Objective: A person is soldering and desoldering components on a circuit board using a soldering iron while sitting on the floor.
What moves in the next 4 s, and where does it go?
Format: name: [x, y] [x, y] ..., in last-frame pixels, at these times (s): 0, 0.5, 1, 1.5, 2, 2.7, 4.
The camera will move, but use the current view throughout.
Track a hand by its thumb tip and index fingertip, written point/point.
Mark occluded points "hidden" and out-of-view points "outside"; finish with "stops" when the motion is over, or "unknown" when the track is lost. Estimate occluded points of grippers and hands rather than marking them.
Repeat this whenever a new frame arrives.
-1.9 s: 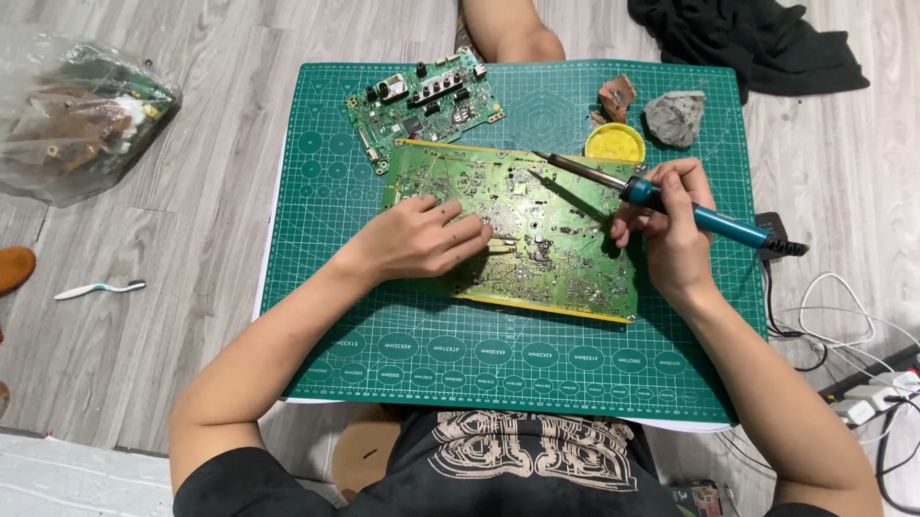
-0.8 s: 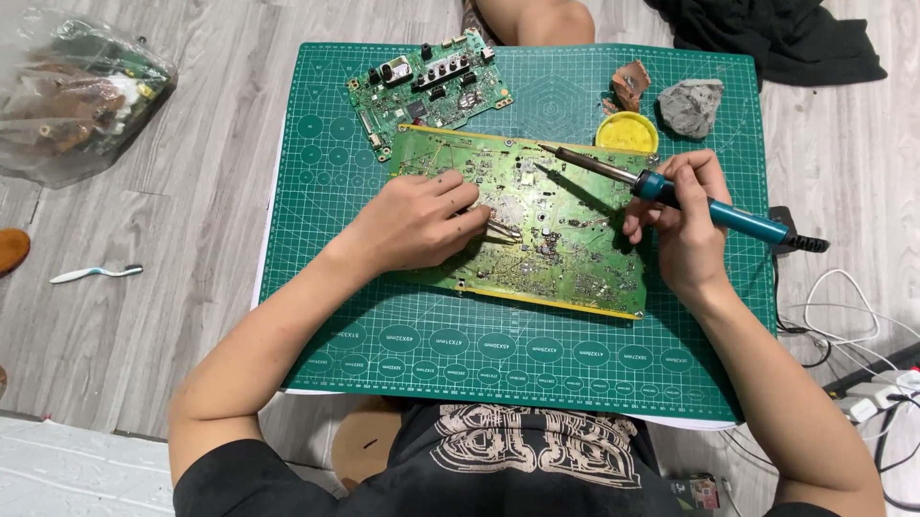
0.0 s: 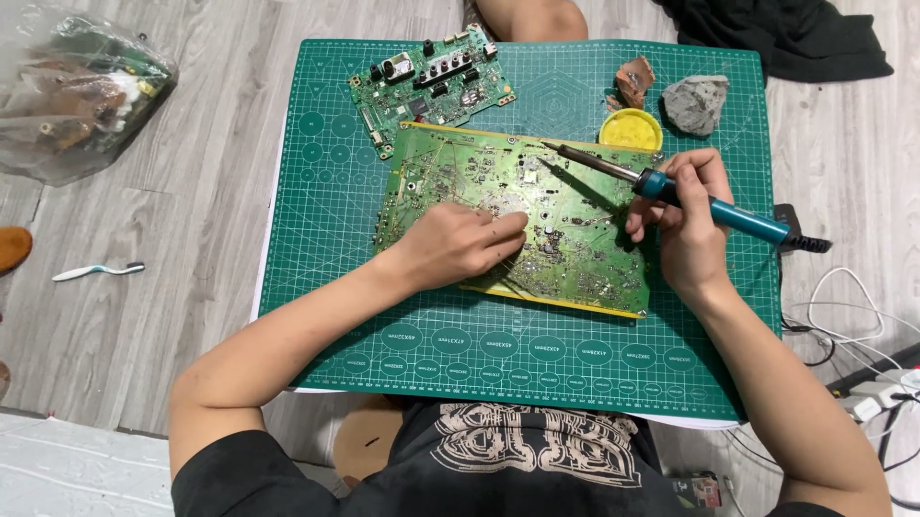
teal-handled soldering iron: [671, 190] [697, 177] [766, 128] [727, 123] [698, 130] [682, 148] [682, 148]
metal tweezers: [503, 267] [508, 273] [507, 265] [502, 265] [500, 266] [499, 262] [578, 262]
left hand: [513, 236]/[514, 238] [516, 235]/[520, 238] [506, 230]/[516, 230] [505, 232]/[517, 233] [503, 235]/[518, 234] [514, 223]/[501, 226] [543, 265]/[559, 219]
right hand: [690, 170]/[674, 175] [710, 172]/[707, 161] [778, 131]/[790, 117] [766, 135]/[730, 129] [730, 149]/[693, 146] [657, 204]/[637, 208] [556, 271]/[560, 257]

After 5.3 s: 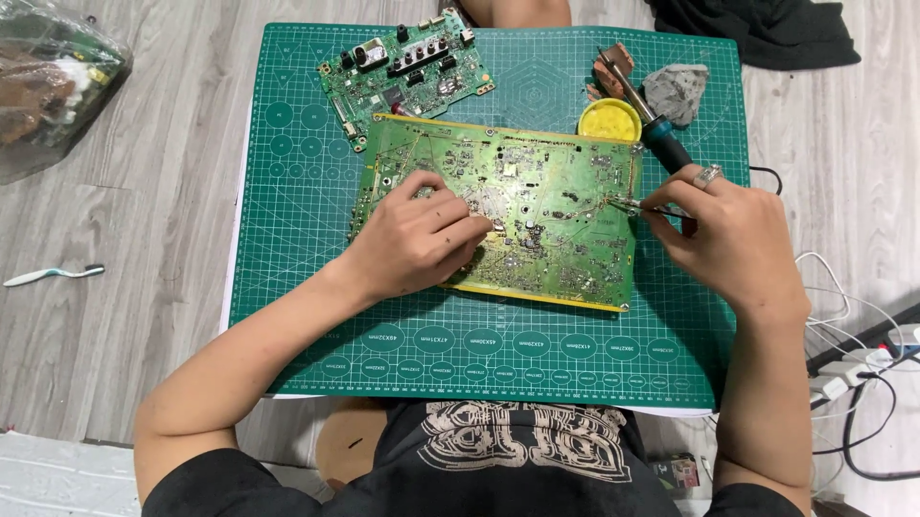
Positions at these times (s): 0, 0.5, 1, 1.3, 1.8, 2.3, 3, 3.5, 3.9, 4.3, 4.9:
metal tweezers: [654, 210] [649, 205] [641, 195] [667, 200] [651, 188] [649, 192] [650, 200] [668, 201] [688, 200] [664, 211] [665, 195]
left hand: [481, 225]/[484, 226] [481, 225]/[489, 220] [485, 231]/[491, 222] [485, 234]/[489, 224] [486, 234]/[493, 231] [486, 233]/[489, 226] [486, 235]/[486, 226] [485, 233]/[486, 223] [501, 254]/[487, 250] [494, 248]/[492, 237] outside/[483, 468]
right hand: [657, 212]/[654, 202] [649, 207]/[645, 184] [643, 205]/[642, 195] [665, 202]/[667, 195] [623, 195]/[625, 189] [638, 211]/[633, 194] [634, 214]/[632, 195] [640, 204]/[635, 194] [620, 202]/[617, 197] [601, 215]/[596, 203] [597, 214]/[598, 208]

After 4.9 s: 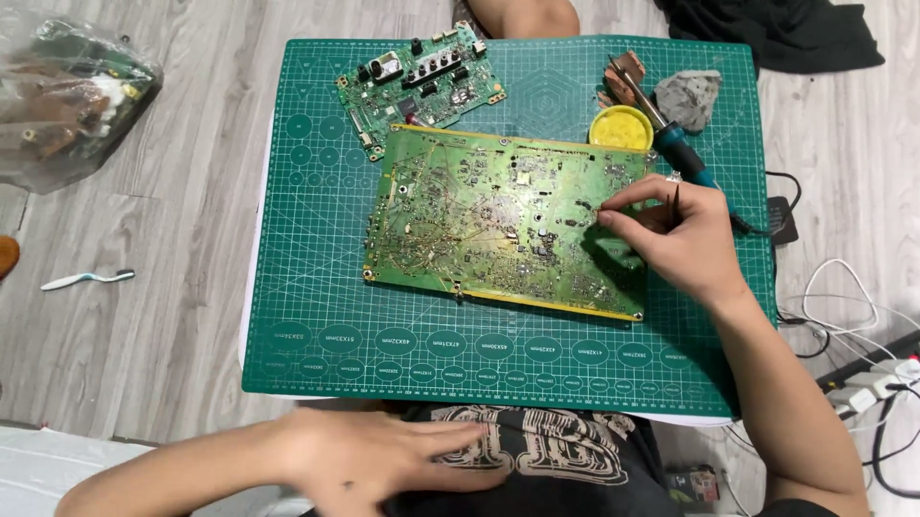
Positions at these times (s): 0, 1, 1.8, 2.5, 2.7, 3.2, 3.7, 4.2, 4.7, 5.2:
metal tweezers: [676, 203] [669, 201] [662, 198] [662, 200] [663, 195] [687, 216] [630, 213] [599, 213] stops
left hand: outside/[493, 473] outside outside outside [612, 477]/outside [560, 239]/[603, 171] [517, 204]/[528, 205] [502, 234]/[495, 233] [531, 257]/[530, 264] [497, 203]/[480, 195]
right hand: [607, 222]/[608, 215] [609, 223]/[608, 218] [602, 222]/[603, 218] [602, 226]/[604, 220] [606, 223]/[607, 217] [599, 222]/[607, 212] [599, 213]/[604, 183] [607, 217]/[575, 206] stops

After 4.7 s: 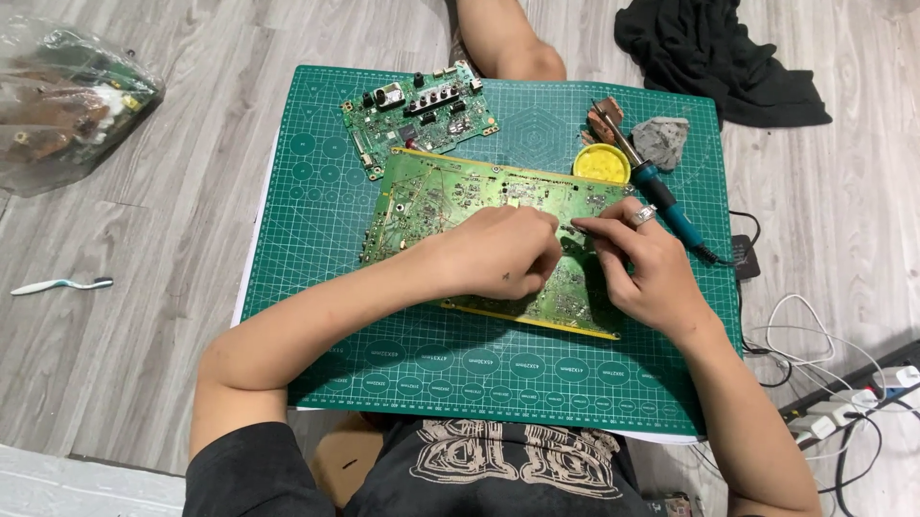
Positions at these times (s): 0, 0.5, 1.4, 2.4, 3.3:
left hand: [532, 274]/[531, 281] [500, 224]/[486, 215] [561, 251]/[561, 260] [527, 263]/[521, 271] [510, 188]/[529, 196]

